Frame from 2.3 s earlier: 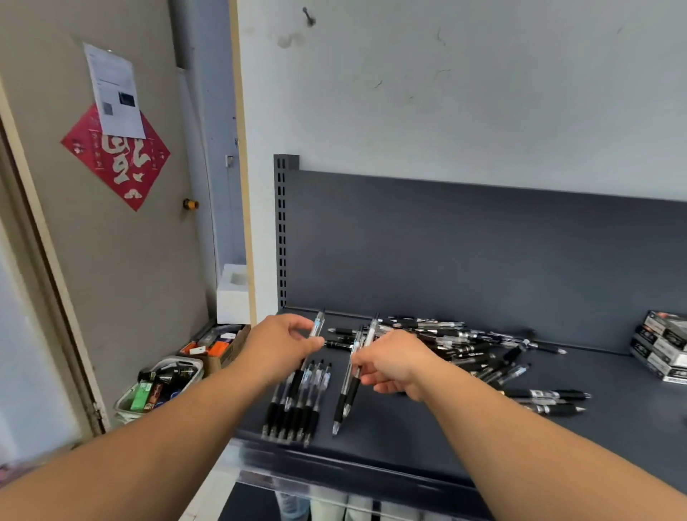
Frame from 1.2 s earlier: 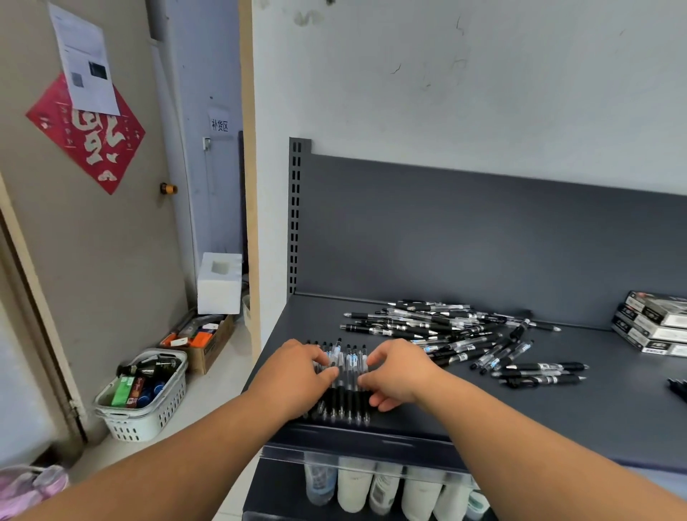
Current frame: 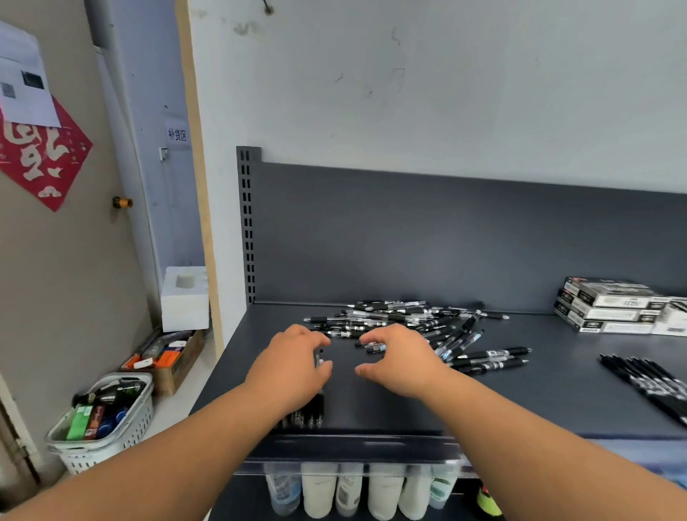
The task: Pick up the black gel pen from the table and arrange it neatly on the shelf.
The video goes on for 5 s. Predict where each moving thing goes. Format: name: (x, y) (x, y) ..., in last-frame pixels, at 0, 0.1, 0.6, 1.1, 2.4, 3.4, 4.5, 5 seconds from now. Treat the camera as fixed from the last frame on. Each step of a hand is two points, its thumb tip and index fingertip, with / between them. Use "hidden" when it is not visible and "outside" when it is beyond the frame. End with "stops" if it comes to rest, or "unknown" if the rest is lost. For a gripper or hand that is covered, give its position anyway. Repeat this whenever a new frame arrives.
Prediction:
bunch of black gel pens: (492, 361) (492, 361) (492, 361) (500, 364) (460, 300) (466, 309) (456, 304) (428, 298)
left hand: (332, 355)/(333, 332) (357, 354)/(355, 328) (483, 359)/(469, 330) (495, 342)/(482, 333) (463, 295)/(468, 295) (468, 314)/(475, 316) (456, 308)/(463, 309) (428, 302)/(428, 300)
right hand: (353, 366)/(357, 335) (377, 365)/(380, 334) (511, 359)/(499, 336) (515, 371)/(509, 361) (518, 351)/(500, 345) (492, 350)/(483, 333) (476, 361)/(457, 332) (463, 326)/(454, 313)

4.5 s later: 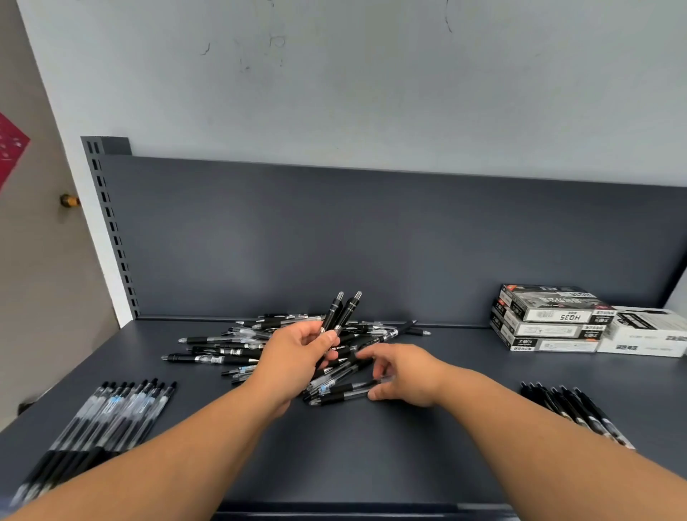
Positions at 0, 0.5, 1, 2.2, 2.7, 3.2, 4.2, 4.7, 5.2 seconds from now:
bunch of black gel pens: (333, 327) (304, 319) (300, 318) (576, 376) (583, 434) (602, 440) hidden hidden hidden
black gel pen: hidden (344, 352) (350, 345) (649, 384) (626, 439) (632, 442) hidden hidden hidden
bunch of clear gel pens: (352, 395) (352, 395) (352, 395) (352, 395) (352, 395) (352, 395) (352, 395) (355, 396) (357, 367)
left hand: (332, 332)/(340, 333) (301, 324)/(305, 321) (300, 324)/(305, 323) (598, 354)/(594, 372) (601, 408)/(569, 381) (631, 439)/(598, 400) (389, 374)/(372, 339) (300, 368)/(301, 341) (352, 369)/(359, 362)
right hand: (364, 393)/(353, 355) (362, 347)/(357, 330) (388, 334)/(368, 325) (634, 329)/(649, 358) (610, 410)/(612, 412) (632, 449)/(605, 402) (430, 405)/(417, 360) (370, 393)/(374, 383) (369, 374)/(368, 353)

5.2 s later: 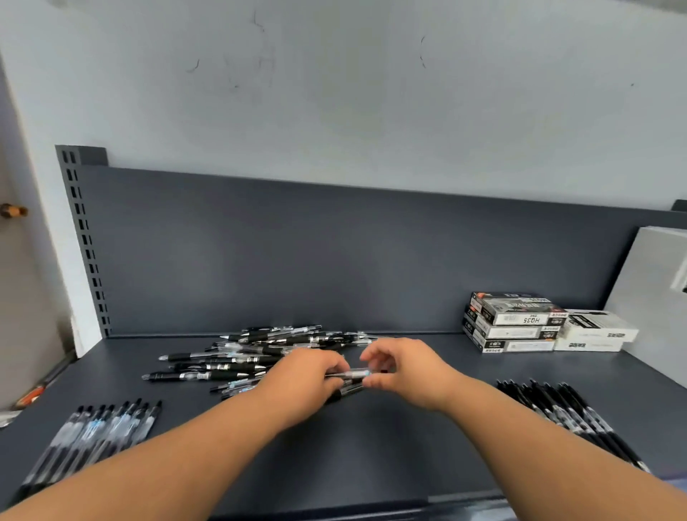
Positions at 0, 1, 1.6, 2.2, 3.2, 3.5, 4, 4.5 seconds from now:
bunch of clear gel pens: (349, 375) (311, 345) (289, 327) (100, 407) (100, 445) (98, 448) (92, 449) hidden
pair of clear gel pens: (331, 386) (328, 386) (353, 347) (174, 417) (129, 453) (127, 449) (139, 455) (147, 455)
left hand: (344, 377)/(351, 370) (317, 352)/(325, 349) (292, 338)/(299, 332) (116, 409)/(105, 420) (92, 425)/(108, 398) (113, 433)/(110, 411) (123, 438)/(107, 395) (120, 437)/(95, 399)
right hand: (362, 381)/(359, 361) (347, 381)/(344, 359) (359, 358)/(361, 370) (192, 424)/(187, 441) (119, 475)/(138, 417) (107, 482)/(124, 437) (137, 423)/(128, 383) (138, 424)/(151, 382)

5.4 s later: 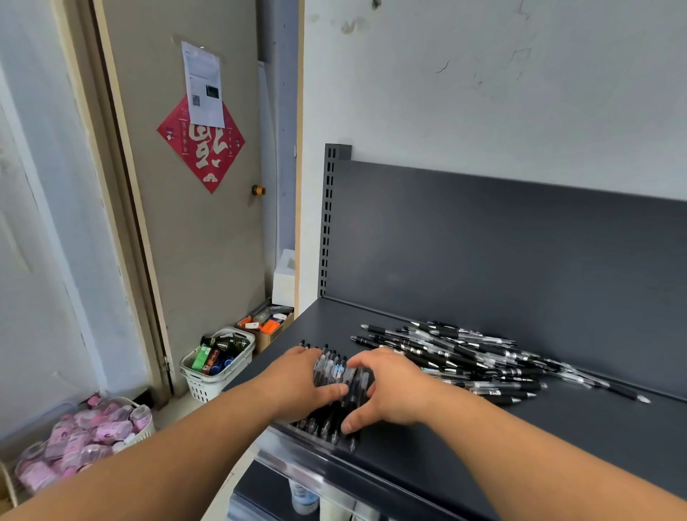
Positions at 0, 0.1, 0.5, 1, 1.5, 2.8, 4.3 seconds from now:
bunch of black gel pens: hidden hidden hidden (462, 402) (468, 414) (428, 324) (460, 320)
left hand: (348, 384)/(323, 341) (346, 388)/(328, 343) (354, 393)/(333, 343) (418, 367)/(404, 332) (451, 377)/(443, 351) (439, 318)/(445, 320) (469, 320)/(478, 314)
right hand: (339, 429)/(343, 357) (336, 427)/(346, 357) (347, 429)/(358, 368) (491, 392)/(475, 383) (493, 413)/(488, 397) (465, 389)/(443, 374) (500, 368)/(482, 354)

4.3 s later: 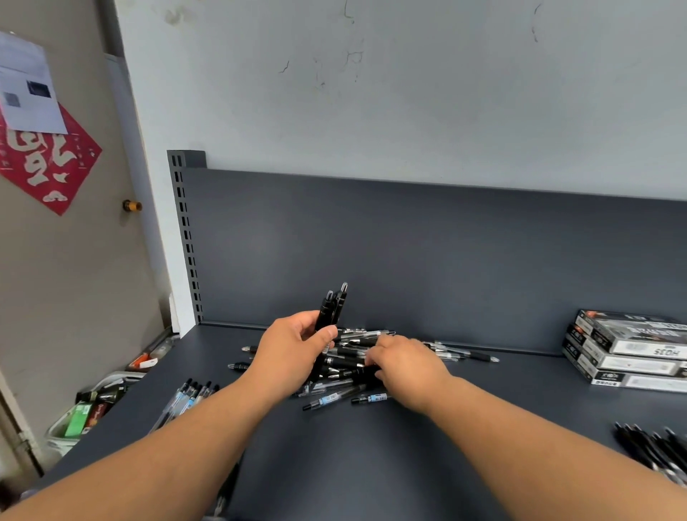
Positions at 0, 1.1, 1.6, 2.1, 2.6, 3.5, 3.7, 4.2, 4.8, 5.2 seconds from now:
bunch of black gel pens: (326, 328) (673, 419) outside outside outside hidden hidden hidden hidden hidden
pair of black gel pens: (365, 374) outside outside outside outside hidden hidden hidden hidden hidden
bunch of black gel pens: hidden hidden hidden hidden hidden hidden hidden hidden (382, 314) (310, 324)
left hand: (334, 326)/(342, 318) outside outside outside outside (426, 400)/(398, 351) (355, 387)/(336, 340) (329, 354)/(317, 316) (343, 316)/(344, 291) (312, 329)/(317, 320)
right hand: (378, 363)/(363, 352) outside outside outside outside (486, 419)/(474, 374) (408, 402)/(403, 364) (397, 363)/(394, 333) (404, 310)/(396, 308) (338, 345)/(336, 326)

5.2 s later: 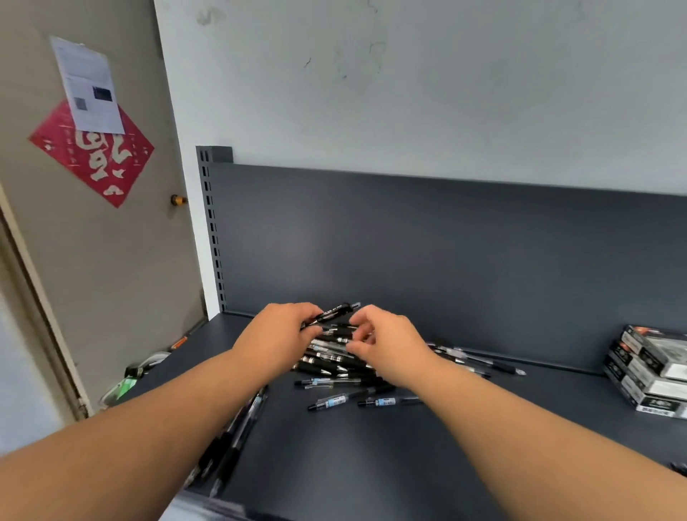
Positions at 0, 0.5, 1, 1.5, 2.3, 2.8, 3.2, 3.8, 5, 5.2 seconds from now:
bunch of black gel pens: (320, 319) (297, 319) (278, 313) (254, 311) (374, 337) (641, 413) outside outside outside outside
left hand: (320, 324)/(327, 316) (301, 327)/(301, 322) (290, 307)/(297, 313) (261, 299)/(264, 299) (380, 321)/(383, 323) (641, 394)/(643, 401) outside outside outside outside
right hand: (346, 343)/(347, 324) (372, 364)/(365, 353) (321, 348)/(322, 345) (336, 365)/(328, 357) (397, 373)/(394, 371) (683, 462)/(668, 470) outside outside outside outside

